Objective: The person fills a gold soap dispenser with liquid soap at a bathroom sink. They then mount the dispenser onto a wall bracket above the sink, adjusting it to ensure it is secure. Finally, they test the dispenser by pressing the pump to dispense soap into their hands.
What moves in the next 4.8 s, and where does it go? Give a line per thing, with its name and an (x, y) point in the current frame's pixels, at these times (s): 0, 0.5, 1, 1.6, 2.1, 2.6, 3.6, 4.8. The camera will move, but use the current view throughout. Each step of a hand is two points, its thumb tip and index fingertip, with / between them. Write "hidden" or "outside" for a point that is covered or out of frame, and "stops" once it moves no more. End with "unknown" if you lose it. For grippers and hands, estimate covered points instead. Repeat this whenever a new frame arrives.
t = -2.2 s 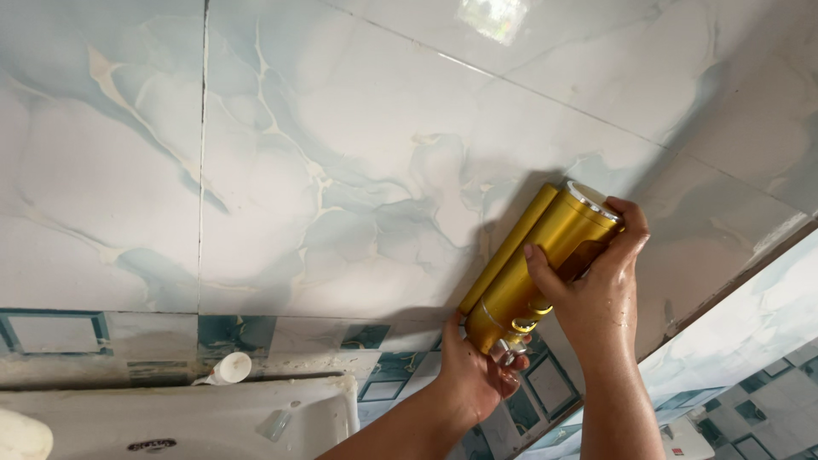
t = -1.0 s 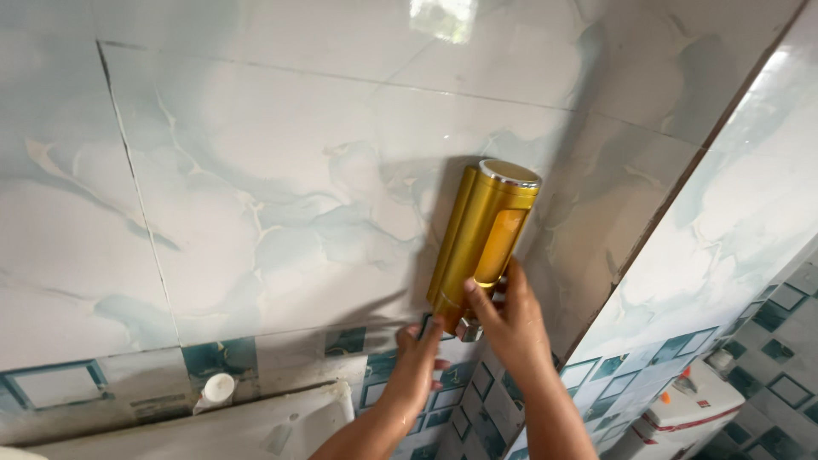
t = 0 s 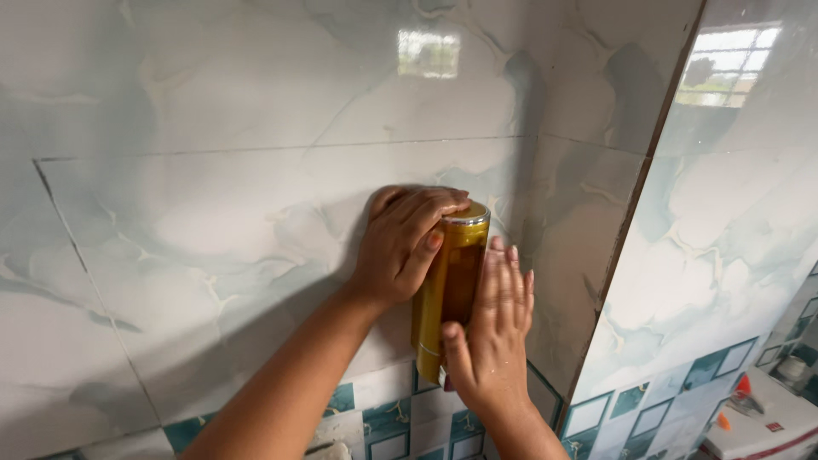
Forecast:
left hand: (441, 232)/(463, 203) (427, 253)/(456, 205) (435, 253)/(456, 203) (445, 262)/(457, 201) (446, 265)/(457, 202) (449, 269)/(455, 207) (439, 273)/(434, 202) (447, 279)/(446, 205)
right hand: (448, 320)/(490, 254) (475, 292)/(513, 223) (489, 315)/(480, 283) (487, 322)/(493, 264) (460, 343)/(467, 279) (450, 348)/(465, 279) (503, 234)/(473, 203) (470, 309)/(475, 276)

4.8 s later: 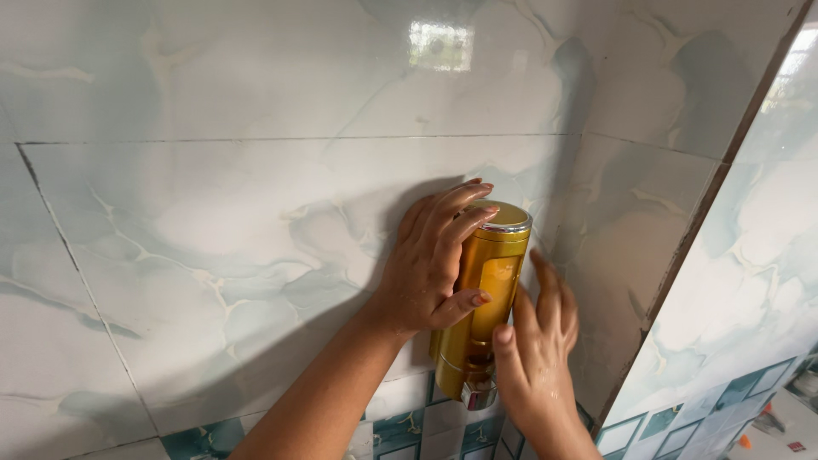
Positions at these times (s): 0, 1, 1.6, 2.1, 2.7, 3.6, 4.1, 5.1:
gold soap dispenser: (483, 302) outside stops
left hand: (490, 292)/(490, 205) (439, 392)/(385, 322) outside outside outside outside outside outside
right hand: (509, 324)/(509, 283) (557, 456)/(550, 406) outside outside outside outside outside outside

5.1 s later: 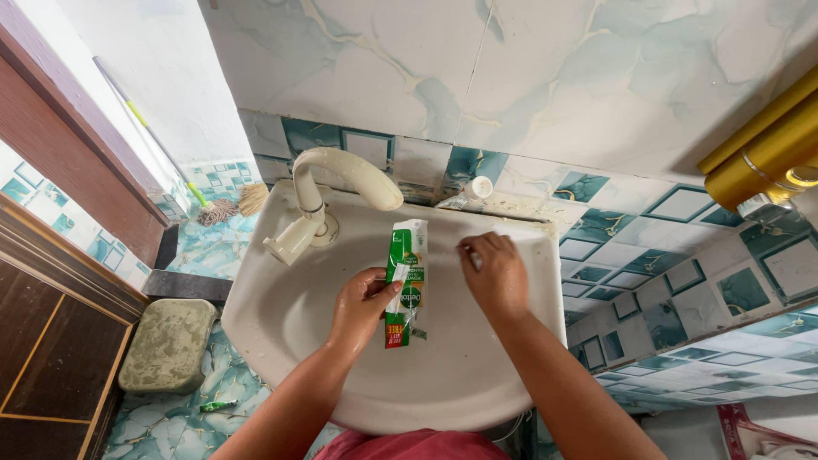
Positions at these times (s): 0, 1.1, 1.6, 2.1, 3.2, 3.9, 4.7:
green and white soap refill pouch: (405, 284) (417, 290) (415, 282) (425, 300) (408, 301) (132, 316) (247, 235)
left hand: (399, 285)/(397, 276) (411, 288)/(413, 281) (410, 289)/(408, 276) (406, 288)/(410, 276) (386, 283)/(399, 265) (68, 313)/(118, 276) (224, 229)/(237, 234)
right hand: (455, 251)/(462, 245) (424, 291)/(423, 278) (425, 281)/(436, 254) (436, 284)/(429, 268) (409, 283)/(409, 262) (100, 346)/(109, 302) (193, 335)/(200, 322)

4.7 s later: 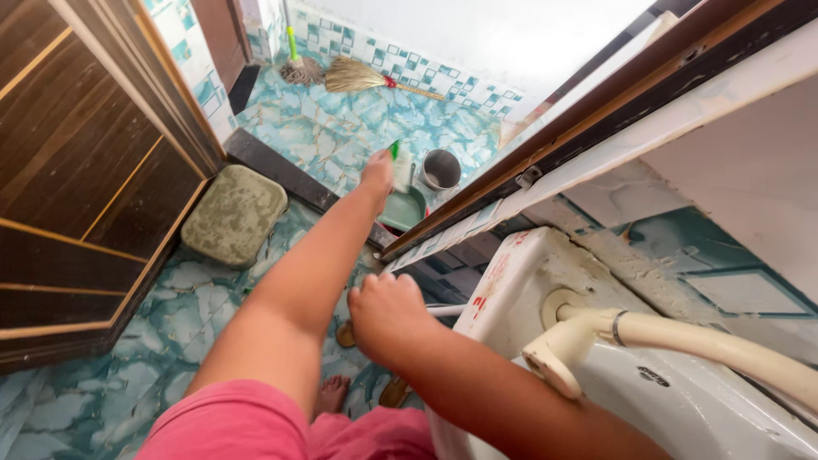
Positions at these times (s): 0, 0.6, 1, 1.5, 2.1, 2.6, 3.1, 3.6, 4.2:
green and white soap refill pouch: (400, 166) (406, 232) (406, 232) hidden hidden hidden hidden hidden hidden
left hand: (384, 148)/(385, 154) (343, 212)/(346, 220) (375, 249)/(386, 240) outside outside outside outside outside outside
right hand: (357, 324)/(364, 305) (363, 318)/(373, 305) (396, 359)/(399, 337) outside outside outside outside outside outside

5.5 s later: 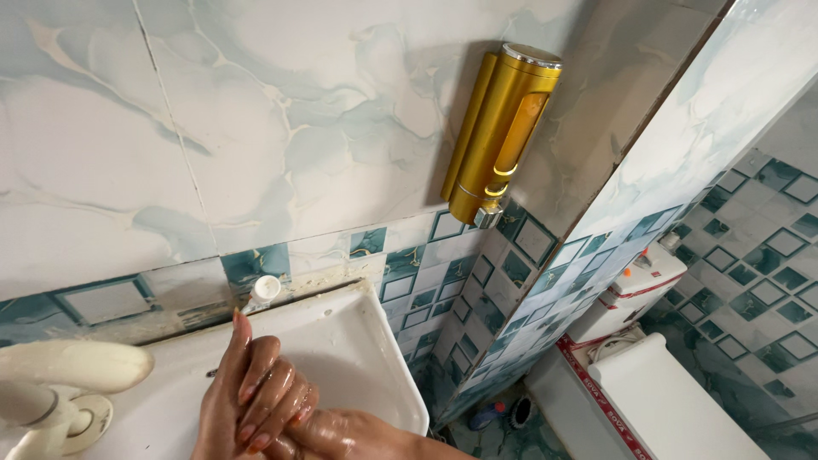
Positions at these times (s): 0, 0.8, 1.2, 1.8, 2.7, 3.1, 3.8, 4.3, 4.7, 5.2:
left hand: (235, 348)/(238, 406) (287, 315)/(300, 336) (320, 326)/(331, 336) (278, 357)/(279, 347) (115, 451)/(71, 446) outside (207, 362)/(234, 356) (223, 362)/(212, 400) (238, 389)/(228, 401) (135, 431)/(134, 428)
right hand: (295, 444)/(278, 443) (326, 365)/(294, 343) (267, 385)/(273, 349) (212, 417)/(207, 381) (163, 403)/(150, 409) (144, 384)/(138, 410) (196, 392)/(199, 379) outside/(103, 451) (140, 400)/(116, 392) (192, 374)/(173, 388)

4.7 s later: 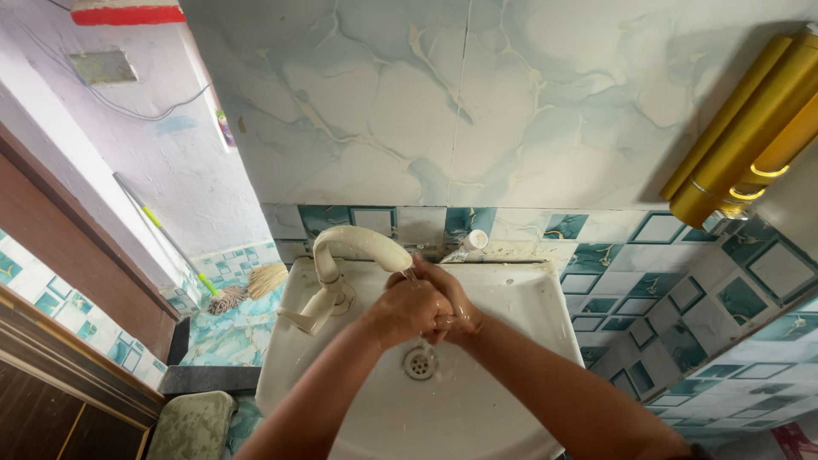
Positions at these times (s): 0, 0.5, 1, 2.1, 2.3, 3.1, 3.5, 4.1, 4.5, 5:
left hand: (458, 303)/(446, 312) (398, 304)/(394, 304) (335, 310)/(297, 309) (674, 222)/(670, 221) (668, 207)/(677, 206) (678, 204)/(686, 209) (676, 207)/(683, 212) (665, 206)/(687, 219) (674, 201)/(700, 217) (660, 206)/(681, 223)
right hand: (409, 282)/(393, 274) (413, 293)/(400, 298) (421, 310)/(431, 315) (700, 226)/(745, 205) (696, 214)/(738, 206) (697, 222)/(738, 221) (695, 225)/(738, 221) (699, 230)/(742, 211) (720, 237)/(740, 230) (716, 237)/(737, 227)

